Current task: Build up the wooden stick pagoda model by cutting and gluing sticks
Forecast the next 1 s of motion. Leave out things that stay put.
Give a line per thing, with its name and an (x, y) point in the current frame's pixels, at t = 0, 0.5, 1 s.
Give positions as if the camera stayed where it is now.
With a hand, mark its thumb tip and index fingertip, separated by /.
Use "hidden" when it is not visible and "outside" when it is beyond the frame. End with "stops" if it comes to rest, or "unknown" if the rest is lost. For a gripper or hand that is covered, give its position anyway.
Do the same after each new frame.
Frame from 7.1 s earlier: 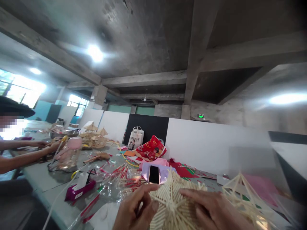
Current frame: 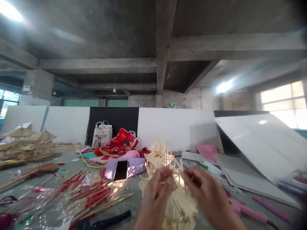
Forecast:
short wooden stick: (177, 171) (164, 162) (168, 170)
left hand: (171, 176)/(171, 170) (161, 158)/(162, 164) (168, 164)/(167, 169)
right hand: (181, 175)/(183, 180) (168, 162)/(171, 172) (172, 172)/(177, 184)

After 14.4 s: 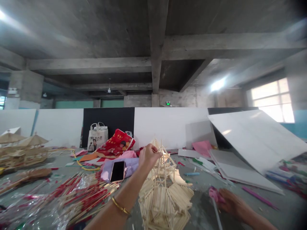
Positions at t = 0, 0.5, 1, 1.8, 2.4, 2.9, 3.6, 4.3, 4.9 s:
pink hot glue gun: (216, 196) (217, 201) (219, 206) stops
left hand: (160, 154)/(156, 153) (161, 153)/(157, 152) (162, 153)/(158, 152) (162, 154)/(159, 153) (161, 153)/(158, 153) (161, 157)/(159, 157) (160, 159)/(159, 162) stops
right hand: (220, 202)/(218, 200) (221, 200)/(220, 200) (176, 192)/(173, 186) (162, 177)/(161, 174) (161, 175)/(162, 173) (162, 174)/(161, 171) (162, 173)/(161, 171) (162, 174)/(162, 171) (163, 174)/(164, 172)

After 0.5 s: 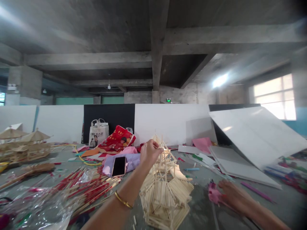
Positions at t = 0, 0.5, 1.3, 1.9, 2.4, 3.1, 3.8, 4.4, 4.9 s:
left hand: (162, 149)/(158, 148) (163, 149)/(158, 147) (162, 149)/(159, 149) (161, 149)/(159, 149) (161, 152)/(159, 152) (160, 154)/(160, 158) stops
right hand: (219, 194)/(218, 194) (176, 186)/(173, 180) (162, 172)/(162, 169) (162, 170)/(162, 168) (162, 169)/(162, 166) (162, 168)/(162, 166) (162, 169)/(162, 166) stops

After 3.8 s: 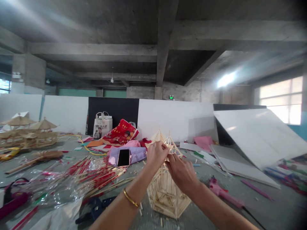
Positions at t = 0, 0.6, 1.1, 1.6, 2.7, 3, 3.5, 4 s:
right hand: (169, 161)/(169, 159) (171, 162)/(171, 160) (171, 162)/(171, 160) (173, 162)/(174, 158) (177, 166)/(176, 163) (177, 166)/(176, 163) (177, 166)/(177, 163) (179, 168)/(177, 165)

